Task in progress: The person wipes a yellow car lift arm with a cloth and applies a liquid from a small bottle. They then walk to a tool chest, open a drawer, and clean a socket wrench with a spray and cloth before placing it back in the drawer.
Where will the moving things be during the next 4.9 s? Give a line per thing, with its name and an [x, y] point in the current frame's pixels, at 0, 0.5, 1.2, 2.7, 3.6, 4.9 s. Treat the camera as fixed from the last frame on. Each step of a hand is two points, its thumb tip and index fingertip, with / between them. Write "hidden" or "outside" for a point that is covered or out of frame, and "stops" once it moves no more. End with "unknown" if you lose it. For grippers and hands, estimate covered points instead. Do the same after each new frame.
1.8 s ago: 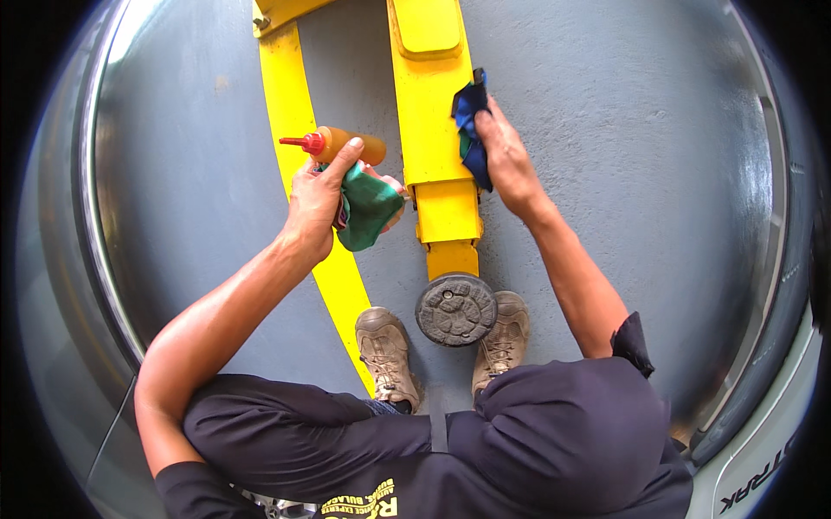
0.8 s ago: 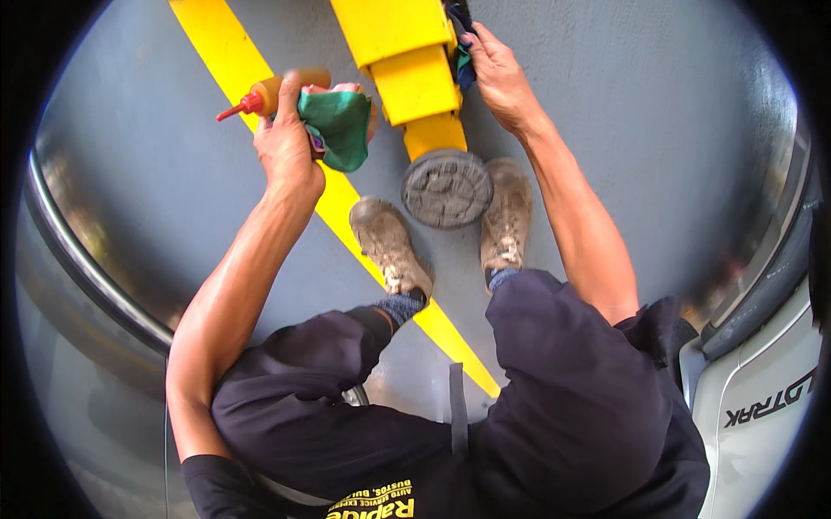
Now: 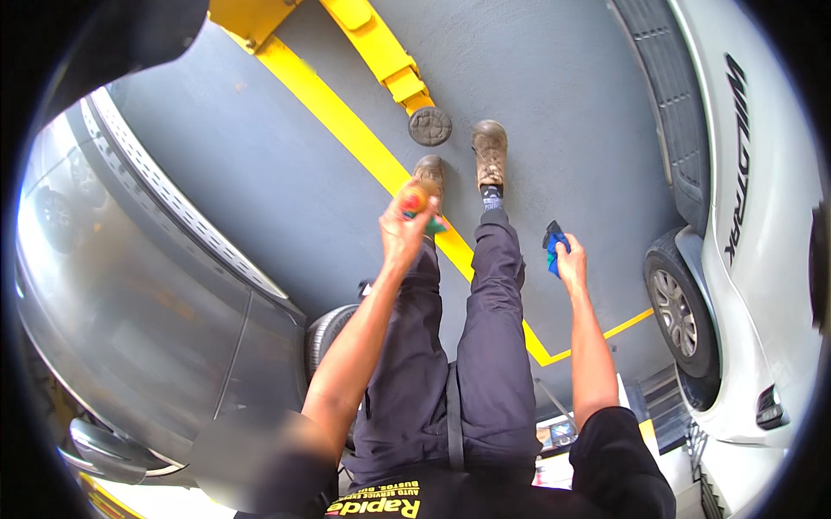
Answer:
small amber squeeze bottle with red nozzle: [415, 199] [466, 261] [452, 217] [435, 113] hidden [470, 442]
black, blue and dark green cloth: [556, 248] [480, 253] [431, 219] [403, 199] [404, 197] [462, 418]
light green cloth with pink edge: [434, 224] [461, 287] [436, 243] [412, 231] [414, 230] [422, 421]
left hand: [434, 201]/[420, 183] [481, 284]/[478, 248] [454, 232]/[433, 210] [400, 212]/[399, 205] [402, 210]/[401, 204] [450, 403]/[452, 397]
right hand: [556, 241]/[559, 230] [489, 259]/[487, 238] [446, 239]/[451, 208] [423, 99]/[437, 112] [413, 109]/[434, 106] [464, 459]/[466, 436]

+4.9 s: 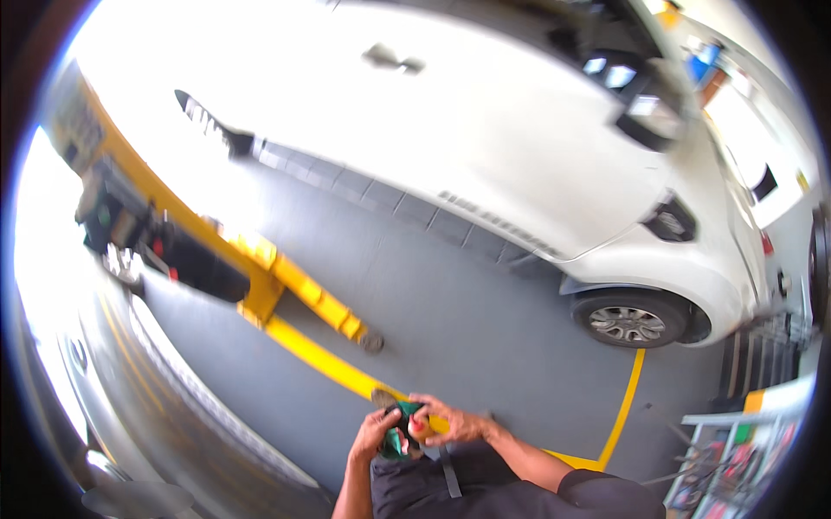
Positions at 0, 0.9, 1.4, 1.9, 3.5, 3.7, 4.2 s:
small amber squeeze bottle with red nozzle: [418, 426] [671, 453] [709, 442] [736, 416] [772, 300] [771, 277] [761, 233]
black, blue and dark green cloth: [406, 415] [664, 433] [713, 429] [735, 407] [773, 297] [771, 277] [763, 238]
light green cloth with pink edge: [395, 442] [637, 424] [703, 392] [727, 402] [771, 298] [771, 280] [762, 237]
left hand: [397, 411]/[404, 417] [651, 430]/[651, 429] [714, 385]/[707, 390] [731, 407]/[727, 407] [775, 300]/[772, 295] [773, 282]/[771, 275] [763, 237]/[761, 231]
right hand: [427, 445]/[414, 423] [663, 464]/[672, 448] [708, 446]/[707, 439] [735, 417]/[735, 414] [772, 303]/[772, 300] [771, 282]/[770, 278] [764, 243]/[763, 238]

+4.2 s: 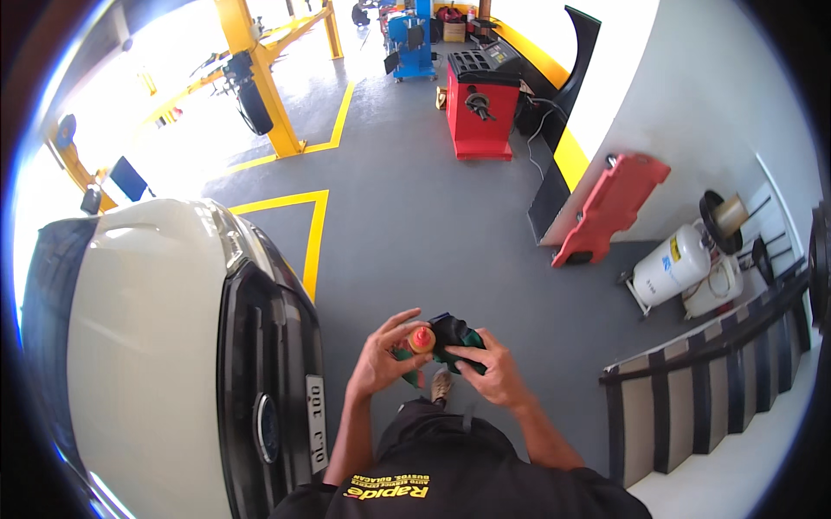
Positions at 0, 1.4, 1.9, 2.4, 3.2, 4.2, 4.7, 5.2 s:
small amber squeeze bottle with red nozzle: [421, 340] [321, 221] [307, 133] [317, 122] [321, 76] [328, 61] [330, 41] [331, 42]
black, blue and dark green cloth: [457, 341] outside [329, 61] [368, 50] hidden [384, 58] [375, 46] [376, 35]
light green cloth with pink edge: [409, 367] hidden hidden hidden [321, 78] [328, 51] [330, 42] [333, 41]
left hand: [431, 357]/[427, 324] [328, 216]/[323, 217] [316, 133]/[309, 133] [322, 120]/[319, 123] [325, 75]/[321, 78] [332, 59]/[330, 63] [333, 40]/[331, 42] [335, 40]/[332, 43]
right hand: [458, 368]/[453, 344] [390, 5]/outside [333, 63]/[328, 59] [369, 50]/[369, 48] [386, 88]/[389, 91] [381, 57]/[383, 59] [374, 45]/[376, 47] [374, 35]/[375, 36]

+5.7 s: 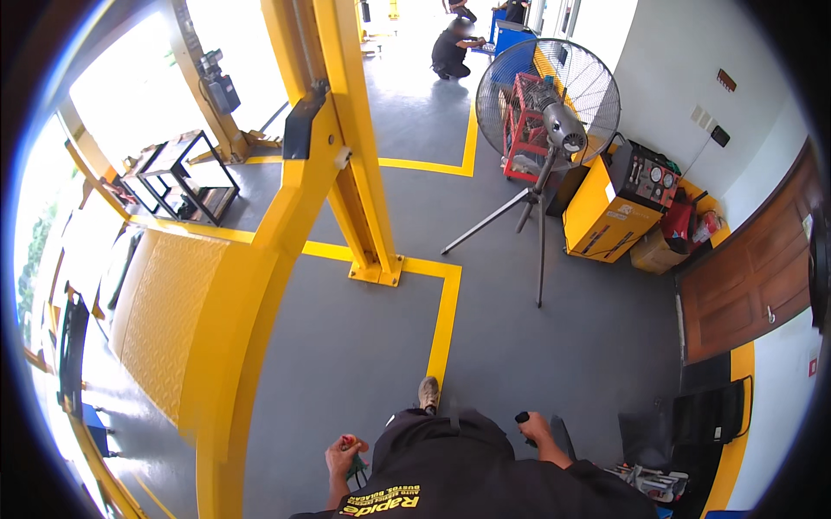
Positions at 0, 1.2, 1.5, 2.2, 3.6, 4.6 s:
small amber squeeze bottle with red nozzle: [347, 444] [436, 153] [432, 138] [430, 82] [405, 51] [400, 30]
black, blue and dark green cloth: [525, 426] [446, 157] [441, 142] [435, 84] [409, 52] [402, 30]
light green cloth with pink edge: [356, 467] [415, 168] [404, 165] [359, 168] [359, 123] [354, 68]
left hand: [362, 447]/[352, 441] [425, 171]/[419, 156] [407, 158]/[407, 158] [366, 162]/[358, 157] [362, 119]/[357, 126] [353, 65]/[353, 67]
right hand: [520, 426]/[523, 423] [437, 159]/[440, 150] [431, 143]/[436, 138] [425, 83]/[433, 82] [403, 52]/[407, 52] [396, 30]/[400, 31]

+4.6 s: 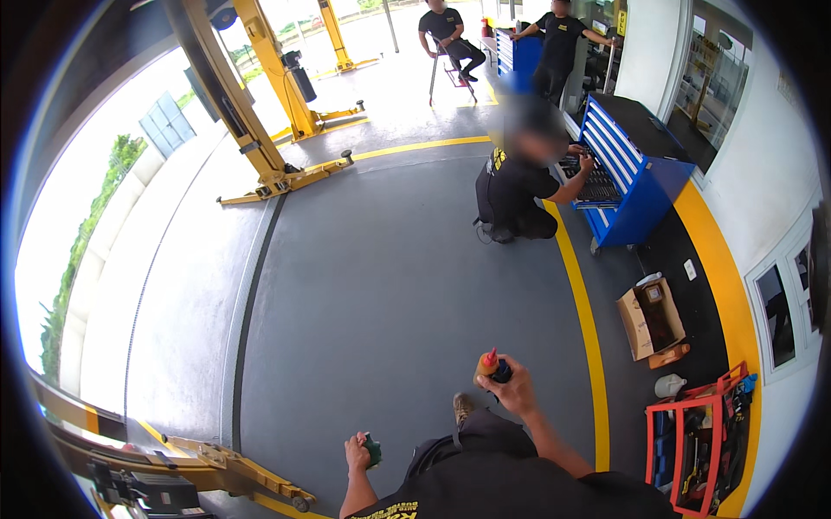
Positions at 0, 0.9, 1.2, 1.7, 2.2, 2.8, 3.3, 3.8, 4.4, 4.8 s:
small amber squeeze bottle with red nozzle: [488, 363] [413, 151] [432, 117] [428, 79] [439, 53] [457, 38] [474, 33] [497, 30] [517, 30] [518, 31]
black, blue and dark green cloth: [501, 371] [423, 167] [439, 131] [436, 89] [444, 62] [463, 45] [479, 38] [500, 35] [518, 34] [518, 35]
light green cloth with pink edge: [371, 450] [356, 204] [388, 151] [409, 106] [429, 62] [453, 45] [449, 57] stops
left hand: [362, 436]/[364, 437] [351, 193]/[354, 195] [397, 135]/[394, 143] [412, 102]/[413, 102] [439, 61]/[441, 58] [459, 44]/[457, 43] [451, 52]/[450, 55] [450, 59]/[453, 61] stops
right hand: [477, 380]/[488, 363] [406, 167]/[417, 165] [426, 129]/[435, 130] [426, 89]/[432, 89] [437, 64]/[442, 61] [459, 46]/[461, 44] [475, 39]/[478, 38] [498, 34]/[502, 35] [516, 33]/[521, 33] [516, 34]/[521, 35]

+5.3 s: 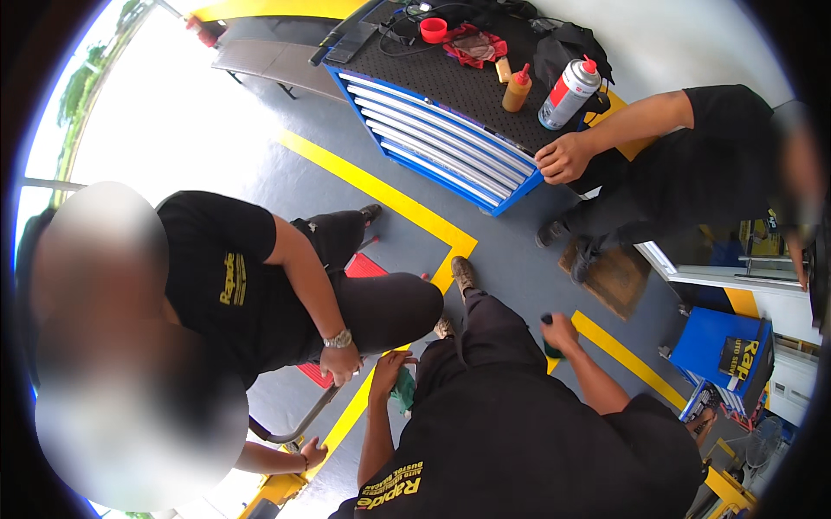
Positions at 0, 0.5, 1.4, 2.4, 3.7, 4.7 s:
black, blue and dark green cloth: [551, 337] hidden hidden hidden hidden [453, 356]
light green cloth with pink edge: [404, 387] [487, 356] [448, 376] [261, 319] hidden [299, 189]
metal stepladder with red steps: [335, 340] [335, 340] [335, 340] [340, 310] [415, 255] [408, 250]
left hand: [405, 354]/[408, 351] [525, 402]/[526, 393] [503, 371]/[498, 364] [302, 304]/[293, 300] [297, 291]/[288, 295] [316, 172]/[320, 157]
right hand: [537, 326]/[539, 321] [523, 416]/[521, 417] [561, 389]/[549, 389] [510, 374]/[511, 374] [408, 340]/[409, 346] [456, 340]/[464, 340]

